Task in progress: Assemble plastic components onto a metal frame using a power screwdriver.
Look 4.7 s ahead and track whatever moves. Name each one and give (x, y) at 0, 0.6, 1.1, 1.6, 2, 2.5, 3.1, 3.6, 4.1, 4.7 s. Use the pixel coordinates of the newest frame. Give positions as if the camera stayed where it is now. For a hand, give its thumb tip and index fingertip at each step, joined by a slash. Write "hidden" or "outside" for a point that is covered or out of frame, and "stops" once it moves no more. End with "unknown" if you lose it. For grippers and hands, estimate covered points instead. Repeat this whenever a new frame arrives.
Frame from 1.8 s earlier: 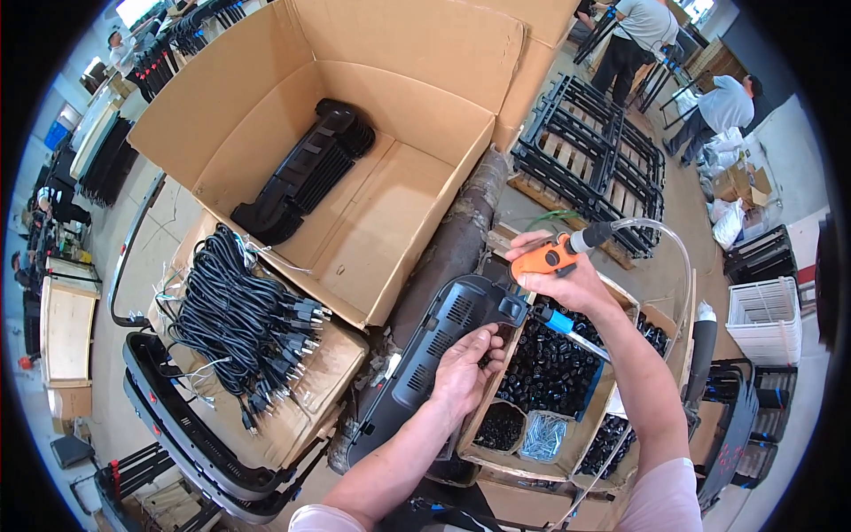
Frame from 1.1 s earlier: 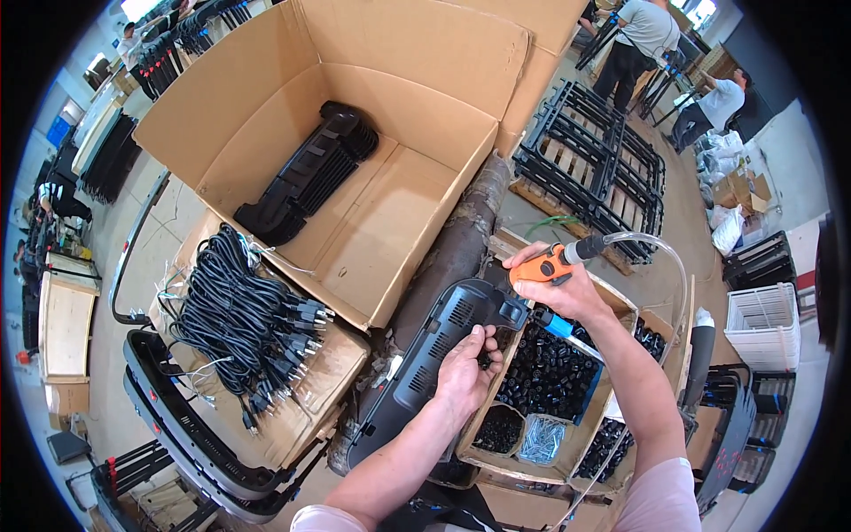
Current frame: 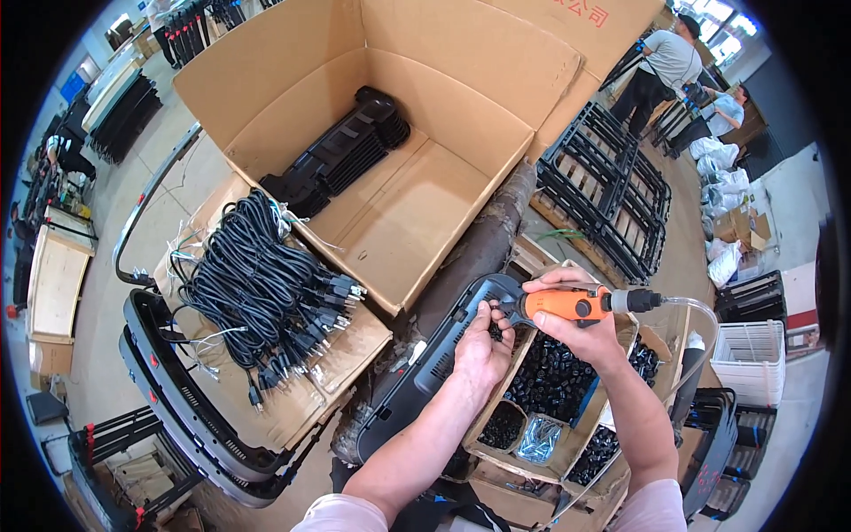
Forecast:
orange pneumatic screwdriver: (569, 305) (523, 281) (516, 281) (514, 276) (597, 437) (599, 513) (587, 403) (573, 394) stops
handful of small black screws: (496, 329) (499, 337) (482, 405) (436, 436) hidden hidden hidden hidden hidden hidden
left hand: (480, 304)/(493, 304) (487, 316)/(503, 310) (475, 383)/(492, 383) (427, 416)/(444, 418) (443, 444)/(455, 448) (445, 460)/(444, 454) (516, 370)/(518, 359) (528, 393)/(526, 393) (492, 434)/(495, 431) (474, 453)/(480, 455)
right hand: (540, 319)/(547, 281) (497, 296)/(504, 263) (489, 299)/(491, 276) (490, 292)/(497, 260) (567, 440)/(592, 402) (588, 517)/(611, 497) (577, 399)/(588, 387) (534, 436)/(536, 432) (541, 427)/(540, 427) (496, 441)/(491, 436)

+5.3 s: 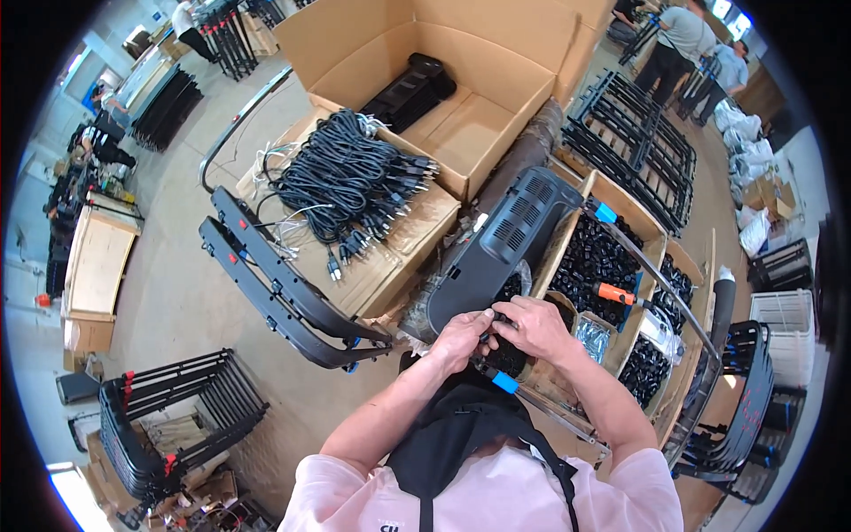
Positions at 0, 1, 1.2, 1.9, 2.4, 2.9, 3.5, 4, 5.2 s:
left hand: (490, 311)/(500, 324) (457, 317)/(466, 312) (456, 312)/(462, 306) (491, 285)/(502, 283) (509, 253)/(522, 258) (513, 276)/(523, 283) (531, 302)/(536, 308) (555, 297)/(552, 303) (565, 308)/(568, 312)
right hand: (500, 325)/(501, 309) (496, 271)/(486, 260) (479, 275)/(468, 262) (502, 255)/(492, 253) (522, 257)/(522, 242) (514, 200)/(515, 191) (561, 317)/(560, 314) (543, 329)/(544, 329) (590, 276)/(604, 271)

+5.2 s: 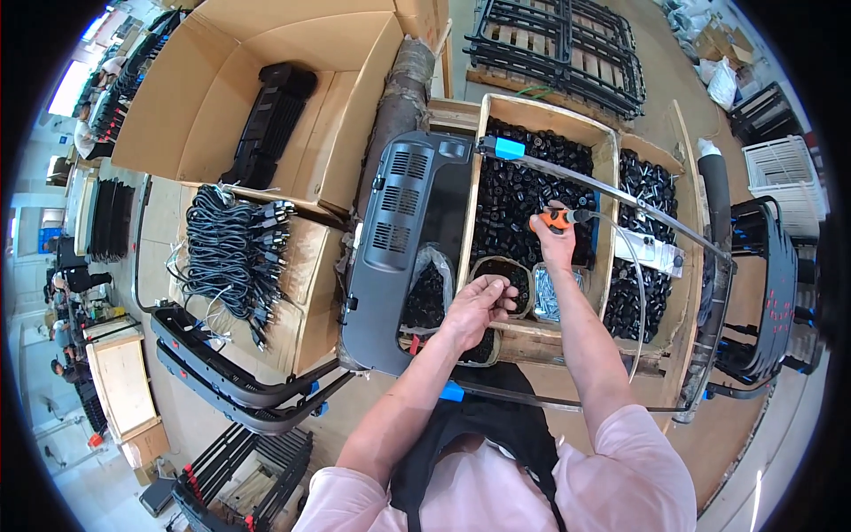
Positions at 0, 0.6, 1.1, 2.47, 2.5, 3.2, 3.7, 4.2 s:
orange pneumatic screwdriver: (553, 219) (558, 244) (497, 242) (367, 142) (366, 141) (372, 149) (394, 186) (379, 171)
handful of small black screws: hidden (457, 262) (448, 250) (422, 261) (422, 259) (412, 231) (402, 230) (435, 271)
left hand: (498, 281)/(505, 284) (446, 237)/(458, 239) (431, 226)/(444, 225) (409, 236)/(426, 232) (407, 234)/(425, 229) (389, 208)/(406, 202) (382, 210)/(398, 203) (422, 246)/(440, 249)
right hand: (532, 218)/(549, 204) (537, 249)/(554, 207) (479, 249)/(499, 203) (375, 155)/(379, 128) (373, 155)/(376, 128) (377, 164)/(381, 129) (396, 199)/(404, 155) (383, 179)/(390, 143)

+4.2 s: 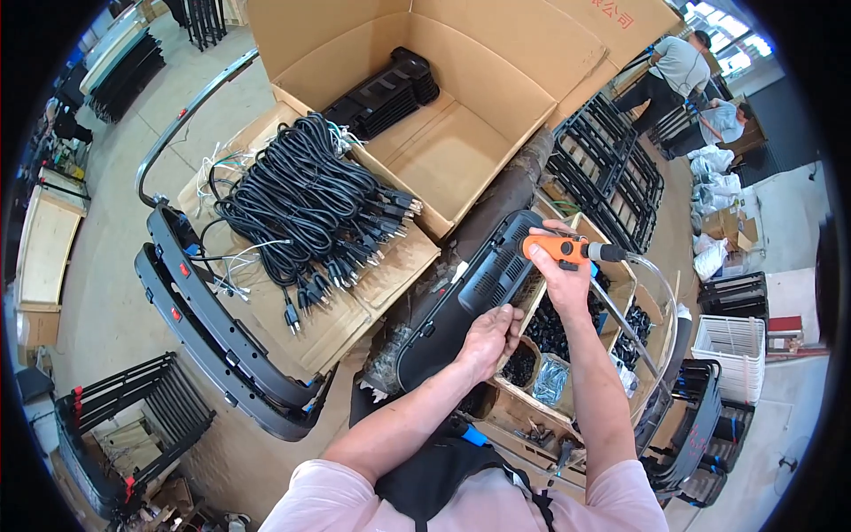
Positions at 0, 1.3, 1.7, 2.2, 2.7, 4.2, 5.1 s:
orange pneumatic screwdriver: (556, 249) (554, 364) (547, 366) (517, 349) (490, 332) (484, 356) (618, 480)
handful of small black screws: (508, 332) (460, 363) (461, 364) (447, 362) hidden (440, 358) hidden
left hand: (509, 308)/(519, 317) (451, 339)/(474, 336) (453, 342)/(476, 338) (441, 342)/(461, 340) (445, 366)/(459, 366) (432, 337)/(442, 330) (507, 345)/(522, 349)
right hand: (534, 249)/(548, 224) (533, 369)/(546, 332) (523, 371)/(538, 336) (488, 352)/(505, 319) (464, 336)/(473, 312) (456, 361)/(470, 327) (607, 480)/(628, 457)

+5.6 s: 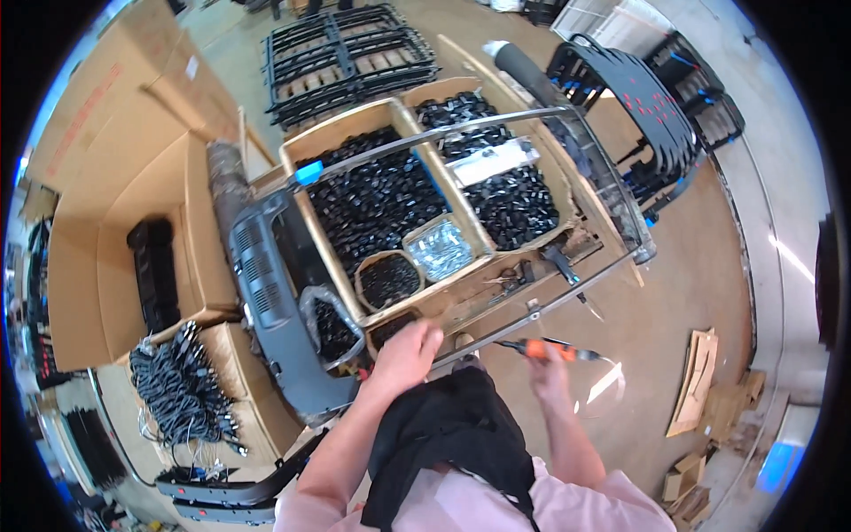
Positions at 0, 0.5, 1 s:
orange pneumatic screwdriver: (548, 351) (469, 301) (469, 301)
left hand: (434, 334)/(430, 327) (431, 354)/(410, 370) (431, 346)/(415, 360)
right hand: (545, 345)/(541, 342) (512, 323)/(506, 323) (547, 259)/(553, 252)

